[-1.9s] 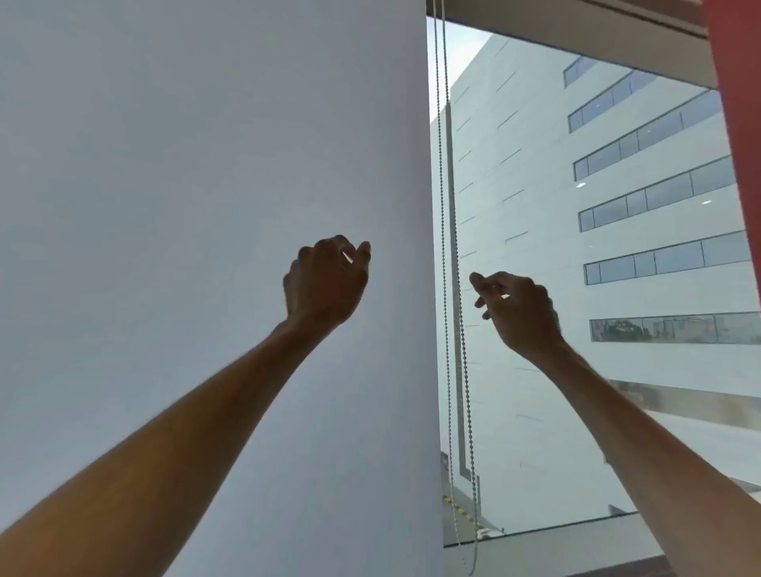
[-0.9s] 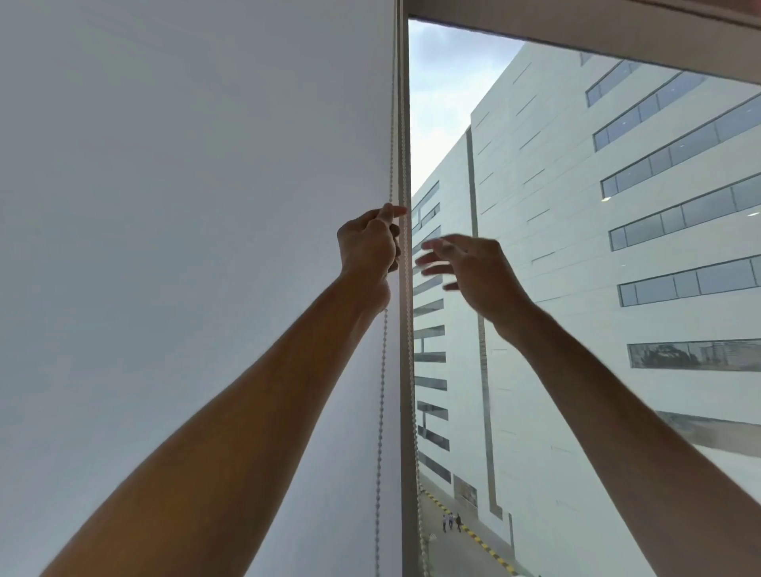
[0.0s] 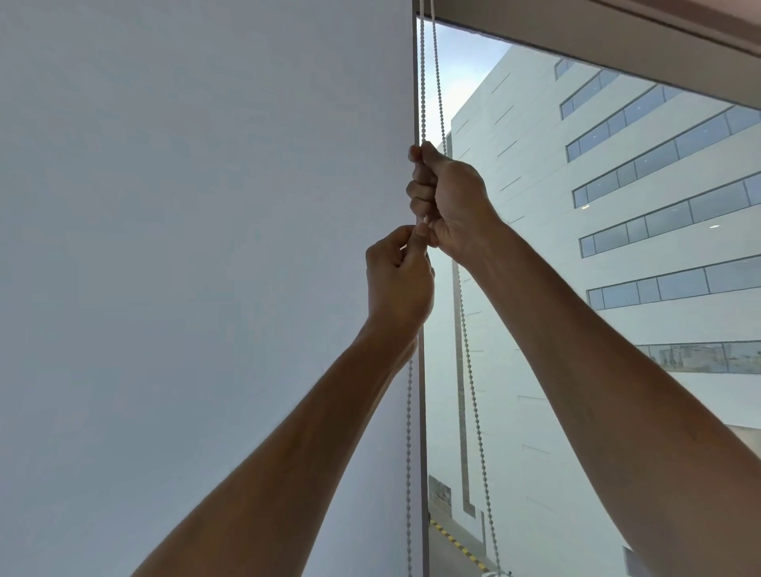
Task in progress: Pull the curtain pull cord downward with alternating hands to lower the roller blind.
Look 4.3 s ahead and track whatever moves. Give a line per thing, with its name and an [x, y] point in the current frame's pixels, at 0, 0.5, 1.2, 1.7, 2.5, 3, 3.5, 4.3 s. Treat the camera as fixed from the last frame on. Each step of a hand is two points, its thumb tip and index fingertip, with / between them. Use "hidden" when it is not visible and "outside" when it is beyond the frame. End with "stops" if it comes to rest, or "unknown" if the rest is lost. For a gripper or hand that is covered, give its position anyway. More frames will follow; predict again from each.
white beaded pull cord: [422, 226] [443, 319] [445, 405] [452, 426] [437, 345] [426, 279] [430, 252] [451, 348]
grey fabric roller blind: [208, 285] [220, 313] [215, 416] [200, 457] [200, 349] [200, 349] [228, 309] [244, 342]
left hand: [419, 230]/[435, 262] [438, 328]/[458, 359] [445, 531]/[461, 574] outside [437, 256]/[454, 263] [420, 241]/[445, 268] [420, 250]/[434, 288] [441, 364]/[451, 404]
right hand: [423, 154]/[407, 161] [436, 247]/[420, 258] [444, 428]/[430, 449] [457, 520]/[439, 546] [444, 502]/[410, 546] [453, 219]/[425, 238] [426, 175]/[427, 191] [444, 277]/[445, 307]

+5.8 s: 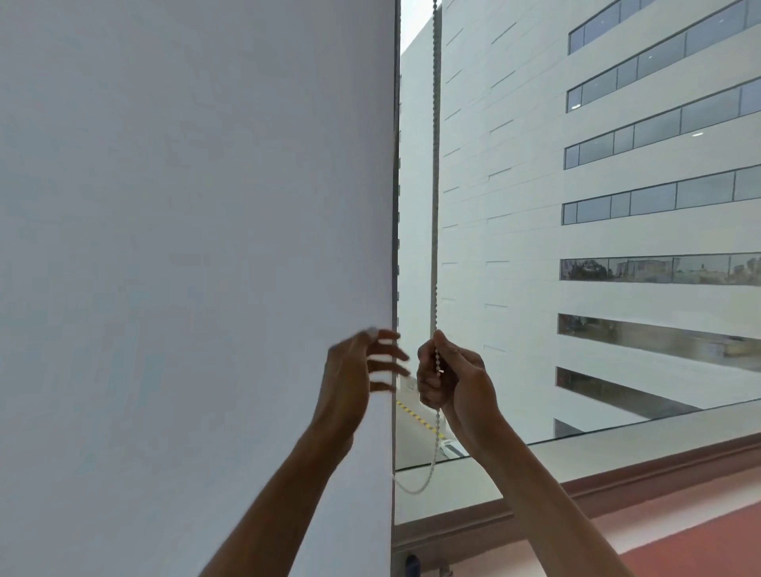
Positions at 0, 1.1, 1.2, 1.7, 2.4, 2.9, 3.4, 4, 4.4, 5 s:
white beaded pull cord: [435, 274] [403, 140] [404, 139] [422, 140] [436, 219] [432, 275] [430, 287] [428, 261] [412, 215] [416, 131]
grey fabric roller blind: [196, 285] [196, 285] [196, 285] [218, 181] [230, 236] [231, 294] [207, 303] [173, 229] stops
left hand: [377, 319]/[406, 333] [397, 110]/[416, 142] [397, 115]/[413, 149] [409, 129]/[417, 169] [425, 280]/[431, 315] [429, 393]/[436, 424] [441, 443]/[443, 472] [420, 217]/[421, 218] [427, 102]/[442, 122] [403, 110]/[422, 143]
right hand: [433, 334]/[420, 368] [422, 37]/[387, 49] [413, 40]/[377, 52] [423, 48]/[424, 69] [434, 204]/[435, 229] [435, 318]/[433, 347] [434, 350]/[433, 384] [430, 349]/[394, 369] [471, 204]/[428, 222] [412, 10]/[387, 30]

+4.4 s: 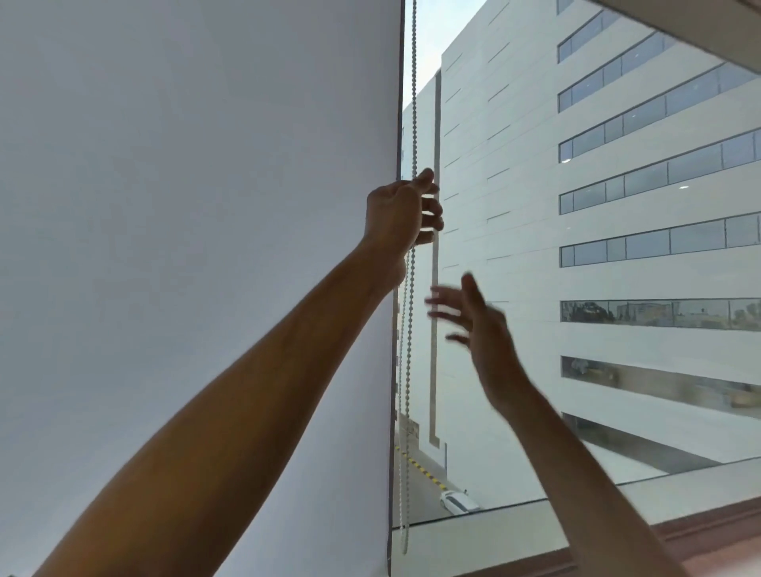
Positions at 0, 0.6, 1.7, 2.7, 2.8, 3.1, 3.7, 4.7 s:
white beaded pull cord: [411, 274] [416, 200] [426, 281] [429, 339] [428, 336] [417, 325] [397, 260] [421, 198]
grey fabric roller blind: [196, 285] [196, 285] [222, 290] [219, 300] [214, 286] [214, 286] [214, 286] [212, 223]
left hand: [425, 177]/[439, 193] [403, 183]/[421, 212] [413, 335]/[421, 370] [425, 480]/[428, 476] [413, 458]/[404, 433] [414, 282]/[400, 271] [400, 160]/[423, 167] [410, 187]/[427, 216]
right hand: [465, 267]/[426, 281] [412, 102]/[390, 119] [424, 255]/[427, 288] [429, 381]/[433, 421] [429, 378]/[429, 420] [413, 376]/[397, 412] [441, 189]/[418, 213] [422, 102]/[433, 128]

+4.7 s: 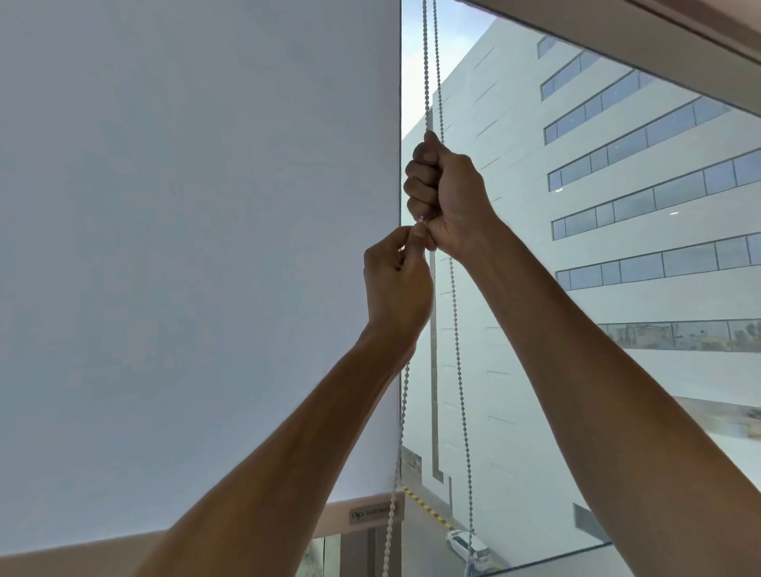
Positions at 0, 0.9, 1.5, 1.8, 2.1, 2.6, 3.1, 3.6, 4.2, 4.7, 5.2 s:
white beaded pull cord: [427, 238] [439, 328] [430, 357] [436, 351] [428, 341] [415, 287] [409, 251] [422, 232] [437, 304] [437, 351] [442, 386]
grey fabric roller blind: [200, 274] [222, 247] [202, 246] [177, 209] [177, 209] [177, 209] [177, 209] [186, 162] [214, 167] [248, 194] [369, 201]
left hand: [415, 227]/[435, 258] [436, 460]/[449, 499] [434, 567]/outside [425, 566]/[435, 547] [405, 376]/[423, 380] [417, 185]/[433, 195] [401, 193]/[432, 215] [406, 203]/[416, 237] [428, 317]/[439, 351] [432, 471]/[442, 508] [441, 560]/outside
right hand: [425, 141]/[438, 167] [438, 360]/[449, 403] [432, 451]/[441, 503] [439, 440]/[442, 497] [423, 437]/[402, 488] [442, 363]/[395, 403] [423, 126]/[396, 138] [417, 121]/[423, 137] [434, 230]/[445, 260] [439, 377]/[445, 417] [444, 451]/[451, 503]

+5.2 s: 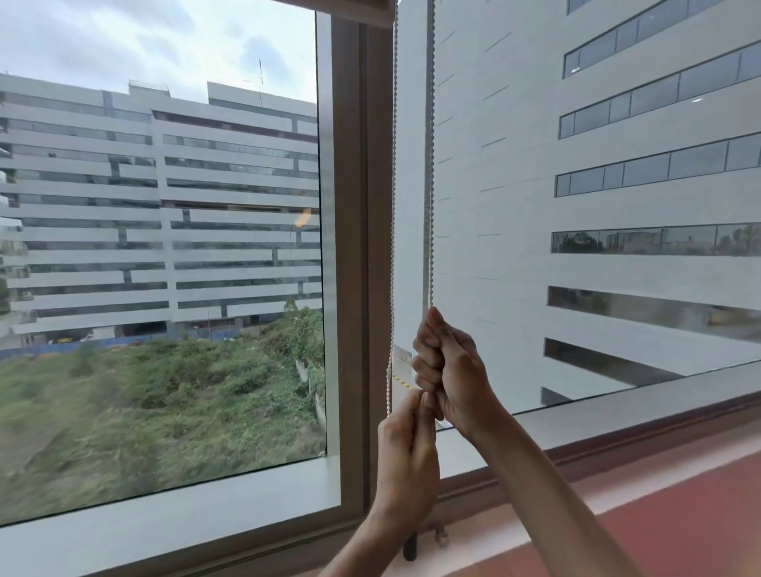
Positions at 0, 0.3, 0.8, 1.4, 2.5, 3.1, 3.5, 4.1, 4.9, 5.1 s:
white beaded pull cord: [432, 250] [428, 236] [422, 214] [407, 130] [429, 143] [431, 208] [432, 236] [427, 225] [386, 155] [384, 141]
grey fabric roller blind: [351, 10] outside outside outside outside hidden hidden hidden outside outside
left hand: [425, 396]/[429, 429] [393, 373]/[437, 407] [421, 154]/[435, 175] [404, 71]/[431, 97] [414, 125]/[425, 166] [417, 274]/[424, 306] [423, 357]/[430, 390] [369, 312]/[419, 350] [394, 43]/[413, 64] [388, 46]/[416, 71]
right hand: [431, 308]/[436, 348] [427, 305]/[426, 346] [419, 292]/[380, 333] [460, 39]/[429, 63] [427, 20]/[431, 53] [427, 187]/[429, 221] [434, 276]/[434, 309] [426, 276]/[432, 315] [431, 108]/[402, 141] outside

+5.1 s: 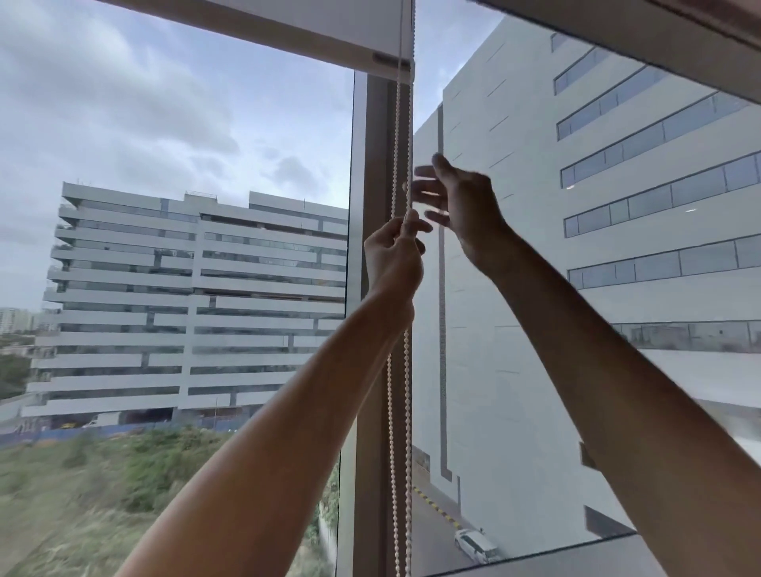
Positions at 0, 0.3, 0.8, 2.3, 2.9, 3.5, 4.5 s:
white beaded pull cord: [407, 280] [416, 251] [436, 263] [442, 367] [410, 343] [417, 293] [432, 314]
grey fabric roller blind: [297, 29] [297, 29] [367, 68] hidden hidden hidden hidden
left hand: [411, 214]/[433, 229] [414, 218]/[432, 248] [428, 259]/[435, 292] [446, 553]/outside [408, 290]/[417, 302] [417, 227]/[439, 236] [423, 318]/[435, 343]
right hand: [437, 158]/[411, 177] [417, 142]/[410, 155] [435, 181]/[439, 202] [445, 452]/[444, 493] [419, 435]/[385, 467] [437, 189]/[419, 210] [428, 235]/[432, 264]

